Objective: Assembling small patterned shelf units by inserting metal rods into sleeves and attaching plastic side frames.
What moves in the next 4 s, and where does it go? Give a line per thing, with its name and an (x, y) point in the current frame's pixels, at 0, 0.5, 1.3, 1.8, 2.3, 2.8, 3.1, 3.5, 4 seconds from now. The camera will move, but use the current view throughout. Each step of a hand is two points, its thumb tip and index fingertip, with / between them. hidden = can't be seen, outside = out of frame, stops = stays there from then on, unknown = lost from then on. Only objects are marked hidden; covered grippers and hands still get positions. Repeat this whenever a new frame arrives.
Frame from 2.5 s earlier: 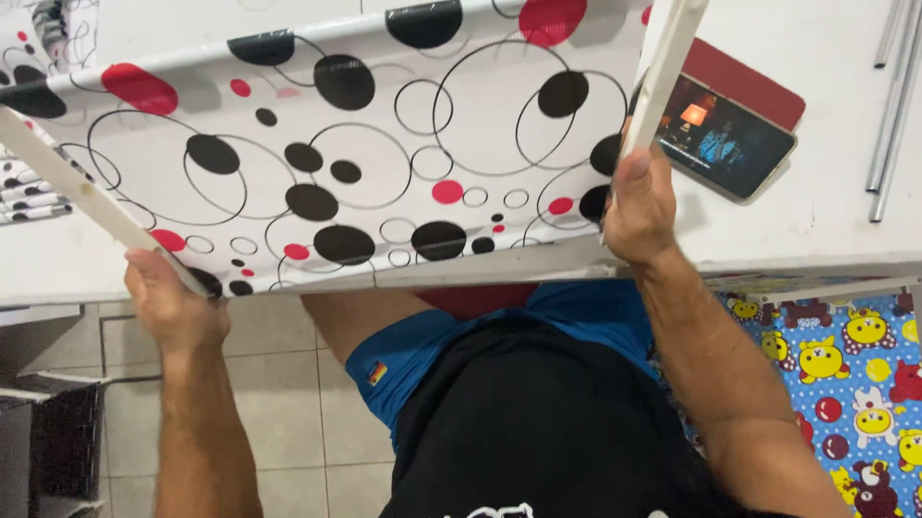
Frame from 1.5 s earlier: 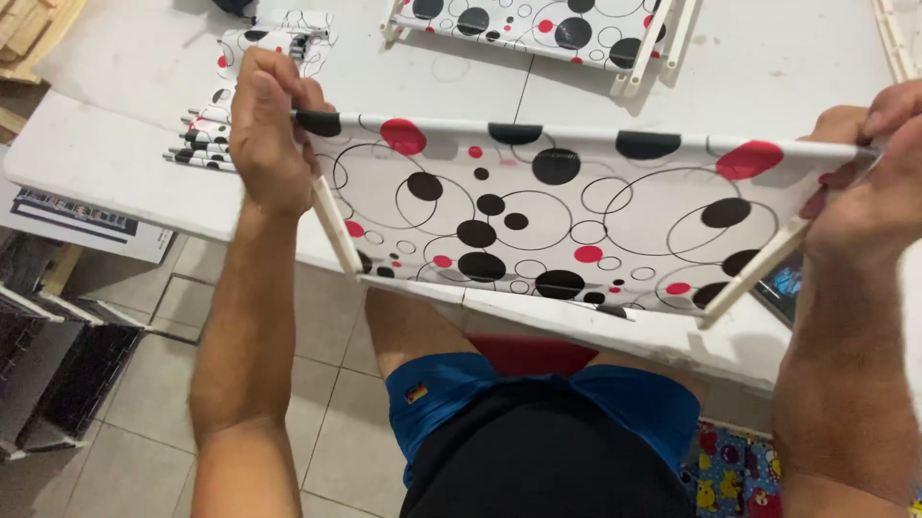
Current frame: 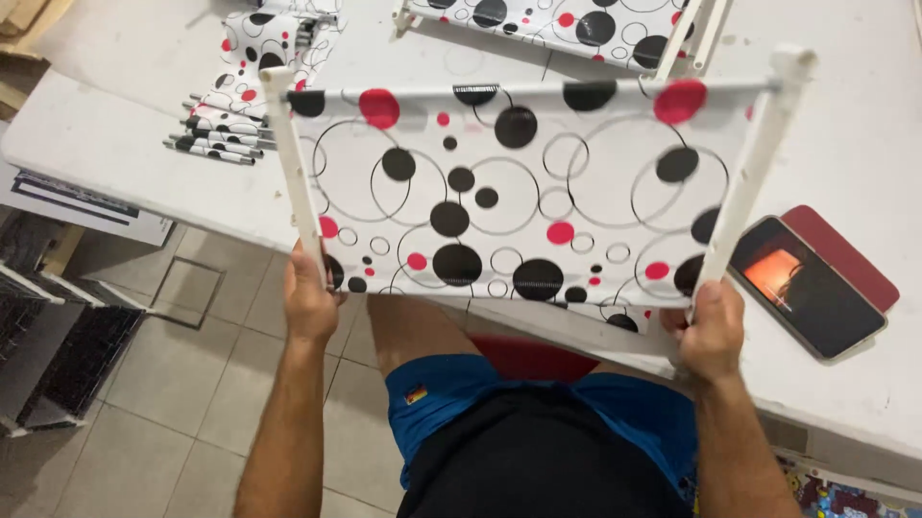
assembled dotted shelf panel: (511, 190) (535, 196) (643, 69) outside (640, 22) (640, 22) (640, 22) (640, 22) hidden
dotted fabric sheet: (612, 317) (612, 317) (612, 317) (612, 317) (612, 317) (612, 317) (612, 317) (612, 317) (516, 192)
metal rod: outside outside outside outside outside outside outside outside (715, 375)
metal rod: outside outside outside outside outside outside outside outside (751, 382)
left hand: (290, 253)/(331, 247) (312, 237)/(349, 256) (507, 185)/(514, 184) outside/(512, 10) (540, 251)/(544, 225) (582, 312)/(585, 289) (572, 300)/(577, 291) (587, 313)/(592, 295) (567, 289)/(573, 285)
right hand: (717, 276)/(673, 322) (720, 294)/(689, 318) (641, 268)/(634, 257) (635, 313)/(647, 310) outside outside outside outside (849, 467)/(852, 462)

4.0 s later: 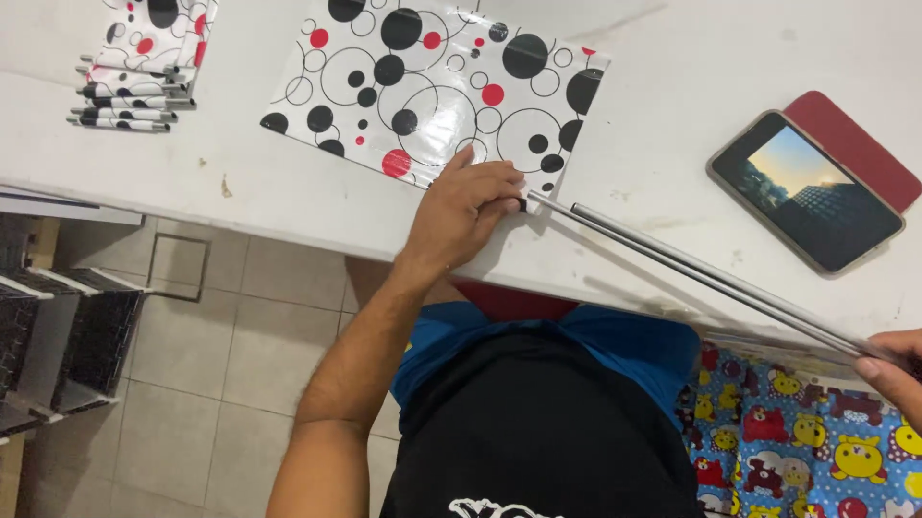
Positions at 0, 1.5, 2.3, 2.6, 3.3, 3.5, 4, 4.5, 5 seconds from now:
dotted fabric sheet: (432, 94) (386, 100) (386, 125) (387, 126) (367, 118) (369, 118) (369, 116) (369, 112) (374, 108)
metal rod: (706, 281) (391, 199) (410, 208) (410, 208) (343, 194) (339, 196) (340, 194) (338, 193) (344, 180)
metal rod: (735, 285) (373, 191) (469, 191) (443, 182) (642, 202) (658, 248) (640, 236) (626, 221) (484, 106)
left hand: (513, 203)/(519, 198) (525, 223)/(529, 208) (510, 224)/(522, 217) (511, 231)/(525, 215) (521, 126)/(534, 108) (526, 141)/(538, 124) (520, 139)/(530, 128) (517, 144)/(523, 133) (535, 165)/(546, 142)
right hand: (857, 363)/(862, 358) (551, 225)/(545, 210) (600, 250)/(595, 235) (578, 243)/(576, 229) (757, 328)/(762, 320) (762, 359)/(769, 353) (740, 341)/(748, 338) (720, 315)/(726, 309) (600, 206)/(610, 198)

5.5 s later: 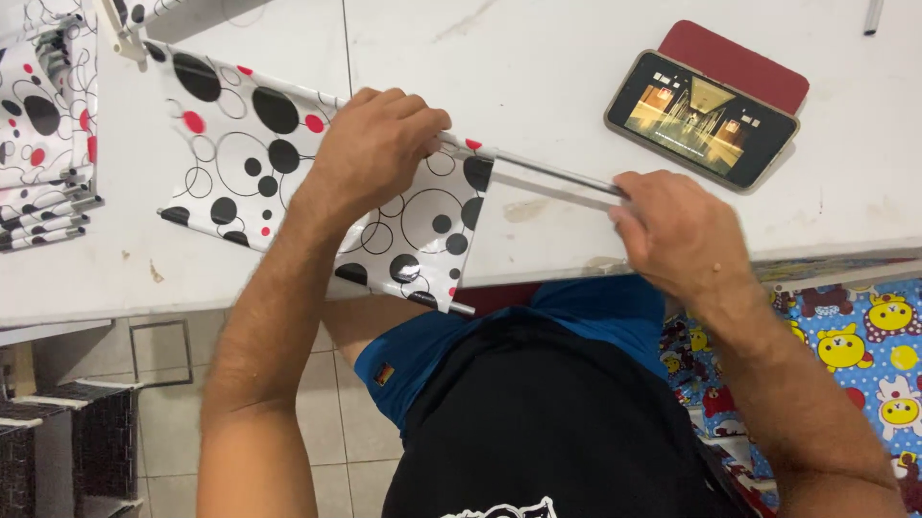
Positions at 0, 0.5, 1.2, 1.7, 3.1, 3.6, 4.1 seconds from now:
dotted fabric sheet: (317, 180) (307, 181) (353, 172) (340, 173) (358, 161) stops
metal rod: (317, 263) (312, 259) (350, 245) (339, 247) (377, 259) stops
metal rod: (454, 142) (434, 120) (365, 87) (364, 77) (346, 73) stops
left hand: (432, 138)/(439, 129) (429, 121)/(428, 119) (452, 102)/(456, 114) (454, 102)/(445, 108) (457, 241)/(450, 228) stops
right hand: (615, 212)/(621, 183) (597, 148)/(591, 140) (540, 126)/(534, 87) (544, 113)/(527, 92) unknown

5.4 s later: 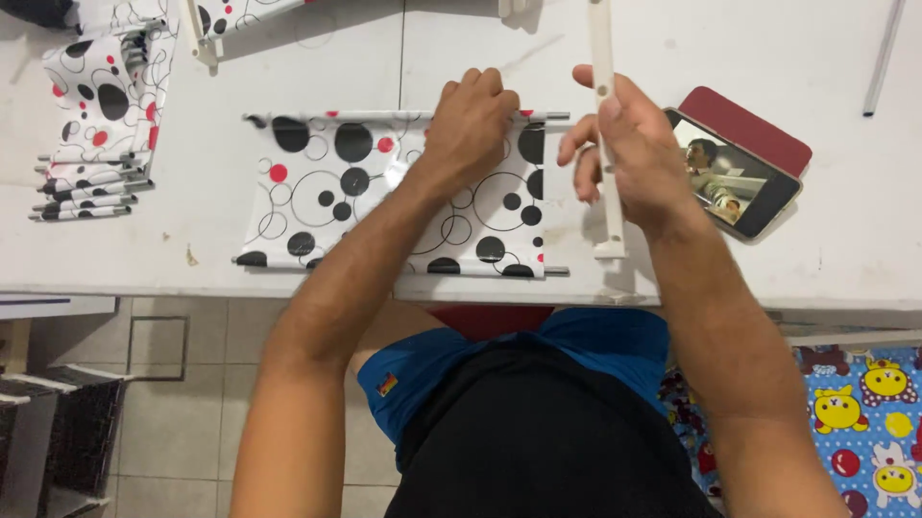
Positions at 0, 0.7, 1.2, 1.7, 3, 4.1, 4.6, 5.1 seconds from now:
dotted fabric sheet: (389, 194) (383, 196) (385, 197) (382, 192) (411, 174) (405, 183) (407, 175) (350, 128)
metal rod: (401, 268) (401, 268) (401, 268) (401, 268) (403, 244) (412, 261) (409, 258) (301, 205)
metal rod: (403, 117) (382, 119) (384, 116) (376, 105) (411, 110) (405, 110) (405, 98) hidden
white plastic side frame: (606, 122) (587, 157) (576, 170) (570, 172) (587, 154) (576, 146) (572, 150) (579, 159)
left hand: (496, 114)/(502, 120) (488, 90)/(483, 91) (493, 90)/(485, 102) (495, 89)/(505, 97) (550, 250)/(544, 247) (561, 239)/(562, 244) (565, 269)/(562, 260) (431, 237)/(411, 219)
right hand: (606, 93)/(573, 78) (578, 102)/(577, 43) (565, 100)/(557, 55) (559, 104)/(566, 54) (586, 195)/(594, 154) (587, 188)/(590, 156) (568, 204)/(590, 156) (545, 240)/(582, 190)

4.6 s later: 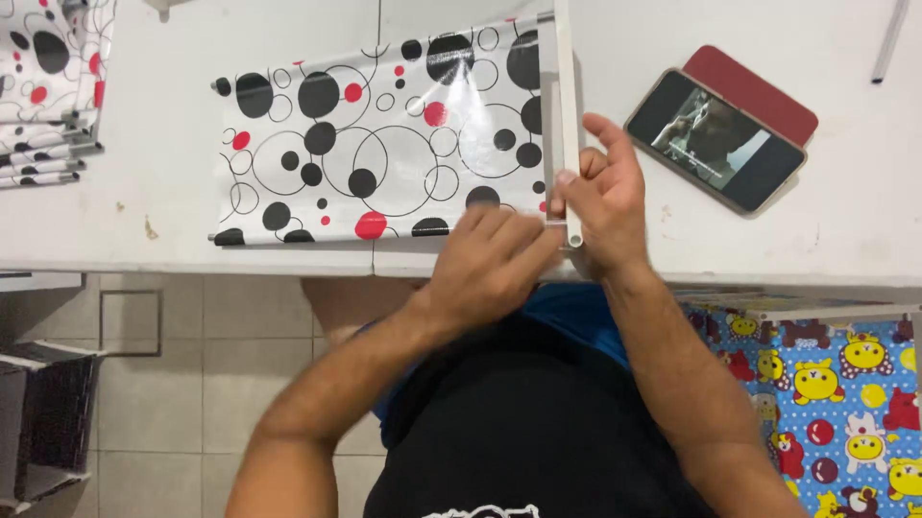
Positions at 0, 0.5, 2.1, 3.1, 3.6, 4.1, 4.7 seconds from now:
dotted fabric sheet: (386, 141) (320, 85) (474, 61) (414, 108) stops
metal rod: (389, 235) (268, 174) (593, 60) (426, 17) stops
metal rod: (382, 50) hidden (346, 51) (411, 194) (397, 208) stops
white plastic side frame: (568, 115) (576, 126) (476, 140) (310, 109) (239, 96) stops
white plastic side frame: hidden hidden hidden hidden hidden outside (601, 150)
left hand: (558, 247)/(555, 236) (413, 210)/(391, 190) (370, 106)/(369, 84) (331, 44)/(338, 11) (364, 210)/(365, 181) (477, 199)/(470, 144) (529, 219)/(524, 211)
right hand: (562, 175)/(587, 121) (537, 214)/(578, 159) (583, 81)/(585, 77) unknown

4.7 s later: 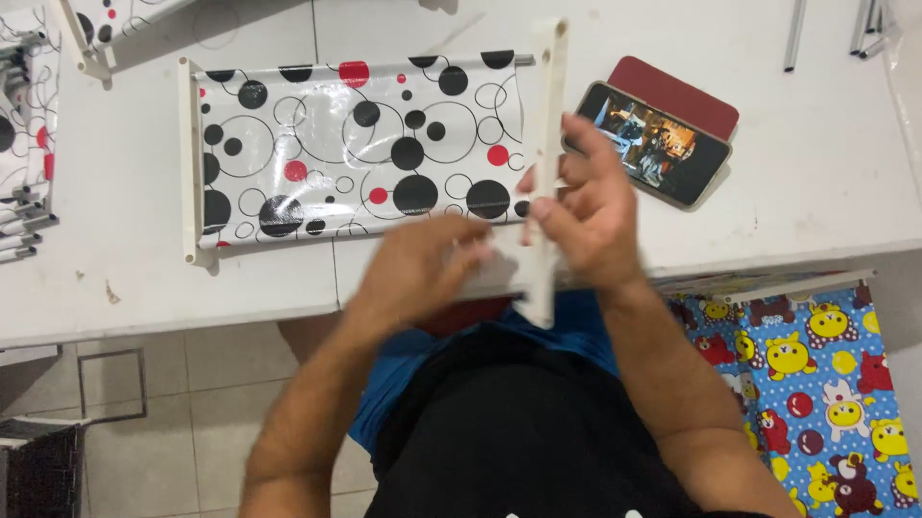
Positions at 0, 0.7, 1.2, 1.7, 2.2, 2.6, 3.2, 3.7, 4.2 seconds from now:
dotted fabric sheet: (363, 148) (340, 175) (327, 178) (325, 176) (330, 175) (330, 176) (324, 181) (320, 198) (328, 185)
metal rod: (363, 68) (339, 86) (323, 84) (317, 84) (321, 81) (323, 95) (320, 101) (299, 115) (308, 103)
metal rod: (360, 235) (360, 235) (360, 235) (356, 274) (358, 270) (345, 263) (332, 268) (355, 290) (351, 276)
white plastic side frame: (189, 161) (164, 200) (138, 207) (130, 219) (132, 211) (148, 201) (134, 207) (147, 259) (148, 242)
white plastic side frame: (546, 170) (566, 155) (536, 164) (533, 153) (532, 152) (506, 158) (511, 159) (497, 139) (508, 133)
left hand: (490, 242)/(485, 235) (440, 65)/(438, 71) (446, 62)/(433, 72) (451, 54)/(433, 72) (454, 52)/(438, 68) (473, 174)/(466, 172) (500, 245)/(497, 232) (500, 231)/(500, 223) (490, 220)/(505, 203)
right hand: (536, 205)/(563, 126) (569, 95)/(567, 48) (529, 102)/(531, 43) (523, 97)/(532, 34) (516, 94)/(525, 32) (518, 190)/(541, 147) (509, 216)/(526, 174) (514, 195)/(531, 164) (532, 180)/(550, 170)

